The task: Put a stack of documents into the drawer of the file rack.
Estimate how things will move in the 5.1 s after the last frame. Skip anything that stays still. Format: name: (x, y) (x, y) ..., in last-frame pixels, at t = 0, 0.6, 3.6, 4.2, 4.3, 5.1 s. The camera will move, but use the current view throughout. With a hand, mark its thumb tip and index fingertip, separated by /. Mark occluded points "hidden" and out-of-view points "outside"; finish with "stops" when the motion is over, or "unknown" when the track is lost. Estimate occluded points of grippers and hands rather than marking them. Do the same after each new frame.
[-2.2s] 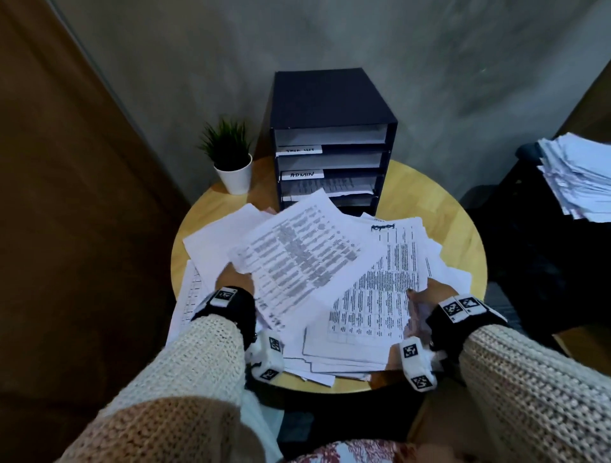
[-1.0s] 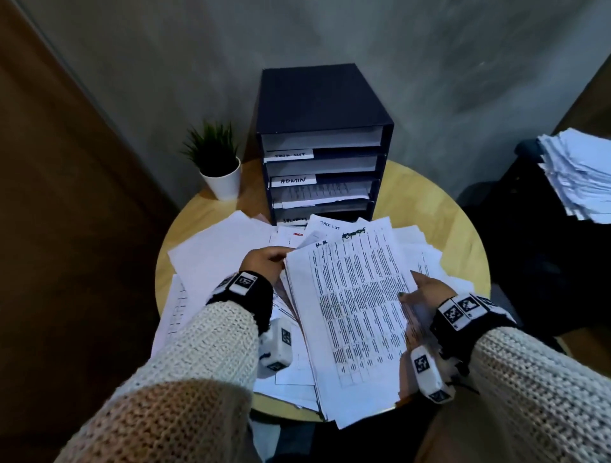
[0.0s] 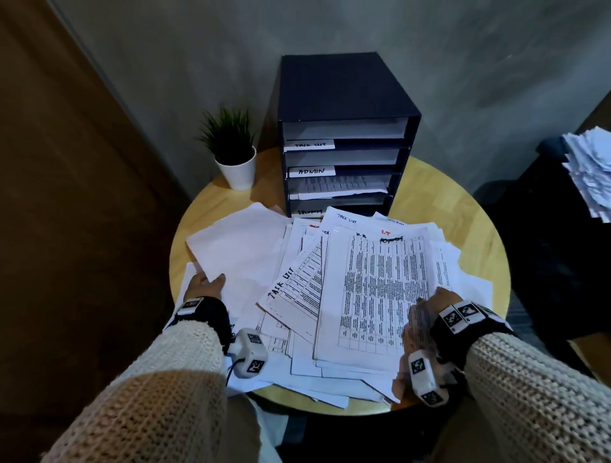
stack of printed documents: (374, 301) (375, 298) (368, 302) (380, 299) (387, 293) (371, 301)
white sheet with blank back: (239, 258) (243, 212) hidden hidden hidden hidden
printed sheet headed Task List: hidden hidden (239, 284) (242, 199) (241, 179) (310, 281)
left hand: (223, 274)/(204, 277) (213, 204)/(214, 203) (237, 297)/(218, 297) (194, 180)/(197, 178) (178, 157)/(179, 153) (276, 270)/(278, 266)
right hand: (419, 306)/(427, 295) (418, 299)/(429, 299) (410, 299)/(428, 305) (431, 305)/(442, 294) (432, 306)/(439, 299) (430, 284)/(442, 290)

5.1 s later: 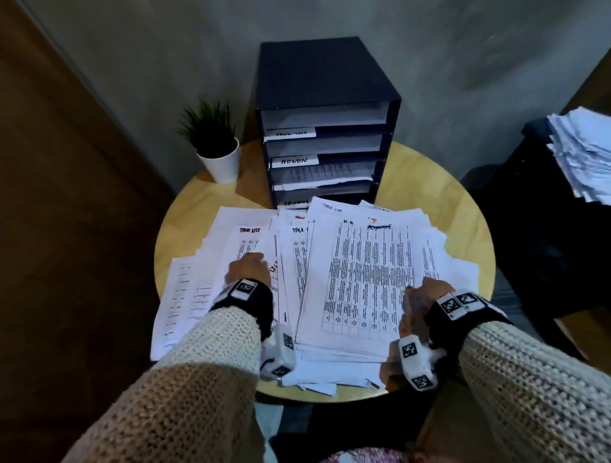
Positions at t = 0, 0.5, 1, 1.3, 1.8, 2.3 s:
stack of printed documents: (358, 288) (358, 287) (362, 288) (371, 282) (409, 256) (363, 282)
printed sheets with scribbled corner: hidden (259, 262) (243, 221) (245, 160) (286, 254) (288, 273)
left hand: (262, 262)/(264, 257) (249, 272)/(233, 269) (202, 227)/(199, 225) (173, 157)/(176, 165) (242, 257)/(237, 256) (276, 269)/(261, 268)
right hand: (416, 269)/(428, 275) (407, 290)/(418, 282) (414, 291)/(424, 286) (422, 288)/(429, 282) (451, 282)/(458, 282) (415, 279)/(431, 282)

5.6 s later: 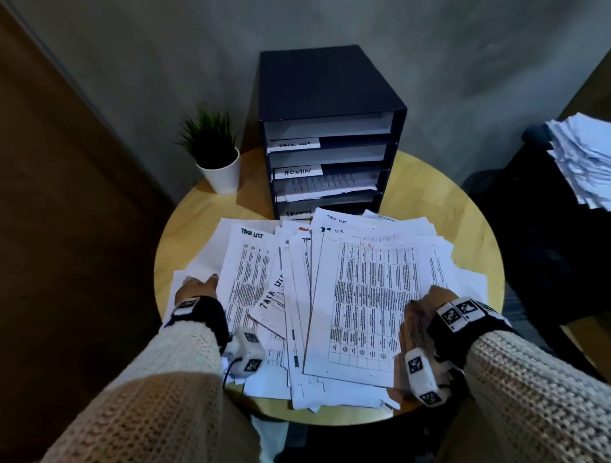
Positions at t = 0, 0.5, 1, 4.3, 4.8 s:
white sheet with blank back: hidden (225, 200) (407, 242) hidden hidden

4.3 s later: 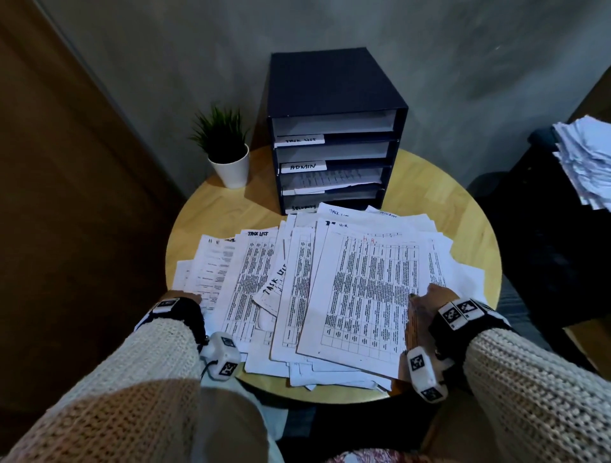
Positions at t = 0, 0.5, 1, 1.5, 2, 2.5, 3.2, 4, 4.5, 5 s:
stack of printed documents: (365, 296) (364, 298) (367, 302) (369, 309) (385, 318) (396, 319) (396, 252) (368, 295) stops
bunch of Task List and H.R. sheets: hidden (208, 255) (225, 163) (314, 171) (330, 268) (322, 298) (280, 261) (299, 276) stops
printed sheets headed HR: hidden hidden hidden hidden hidden hidden hidden hidden (280, 259) (267, 264)
right hand: (413, 290)/(428, 296) (417, 282)/(428, 291) (417, 293)/(434, 298) (420, 291)/(438, 289) (422, 291)/(428, 283) (418, 286)/(420, 287) (433, 261)/(433, 255) (406, 293)/(433, 300) (406, 294)/(431, 304) (410, 297)/(431, 294)

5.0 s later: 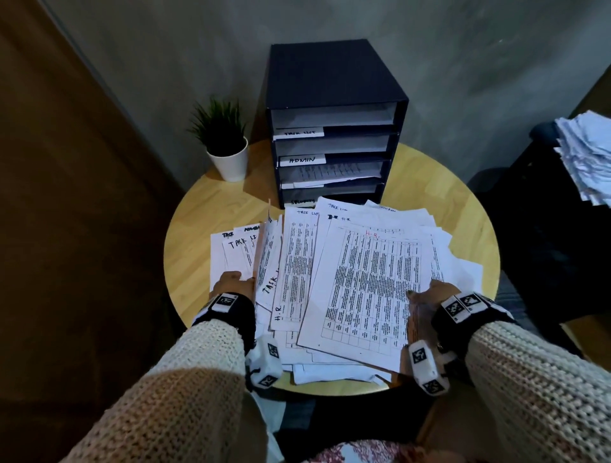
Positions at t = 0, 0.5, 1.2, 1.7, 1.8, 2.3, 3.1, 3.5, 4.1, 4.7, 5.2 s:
stack of printed documents: (365, 291) (366, 291) (368, 292) (389, 293) (397, 295) (405, 292) (446, 160) (358, 204) (320, 224) (338, 192) (357, 225)
printed sheets headed HR: (265, 258) (273, 238) (242, 195) (317, 244) (320, 280) (332, 293) (313, 222) hidden hidden hidden hidden
left hand: (255, 280)/(241, 275) (249, 273)/(253, 276) (180, 191)/(182, 193) (255, 235)/(243, 228) (269, 270)/(256, 257) (274, 292)/(261, 289) (245, 252)/(241, 241) (286, 237)/(278, 231) (272, 240)/(249, 238) (309, 251)/(303, 235) (272, 266)/(270, 237)
right hand: (408, 291)/(429, 288) (409, 289)/(430, 288) (412, 292)/(432, 300) (423, 295)/(438, 282) (424, 291)/(440, 283) (421, 286)/(436, 279) (512, 167)/(509, 149) (423, 228)/(418, 211) (419, 217)/(400, 237) (413, 229)/(413, 233) (434, 226)/(430, 207)

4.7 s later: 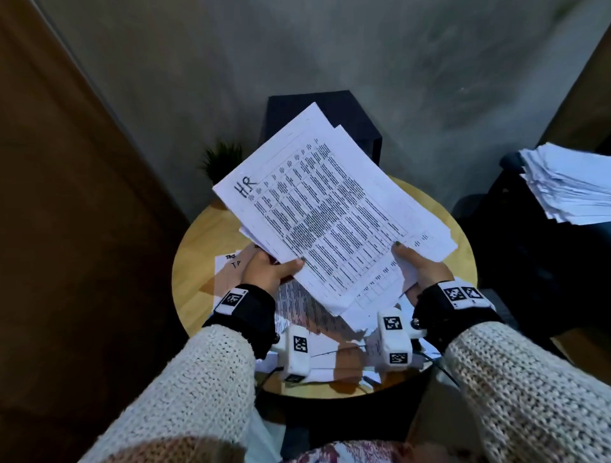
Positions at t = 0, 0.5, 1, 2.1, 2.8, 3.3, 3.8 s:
stack of printed documents: (325, 212) (341, 239) (341, 255) (332, 288) (338, 283) (333, 249) (330, 220)
left hand: (302, 262)/(296, 249) (270, 278)/(268, 253) (279, 267)/(278, 248) (266, 257)/(268, 240) (284, 289)/(267, 270) (288, 258)/(282, 244) (292, 245)/(288, 247)
right hand: (388, 240)/(391, 246) (401, 234)/(401, 223) (385, 252)/(389, 241) (392, 246)/(390, 236) (393, 278)/(406, 284) (382, 260)/(385, 269) (372, 226)/(379, 235)

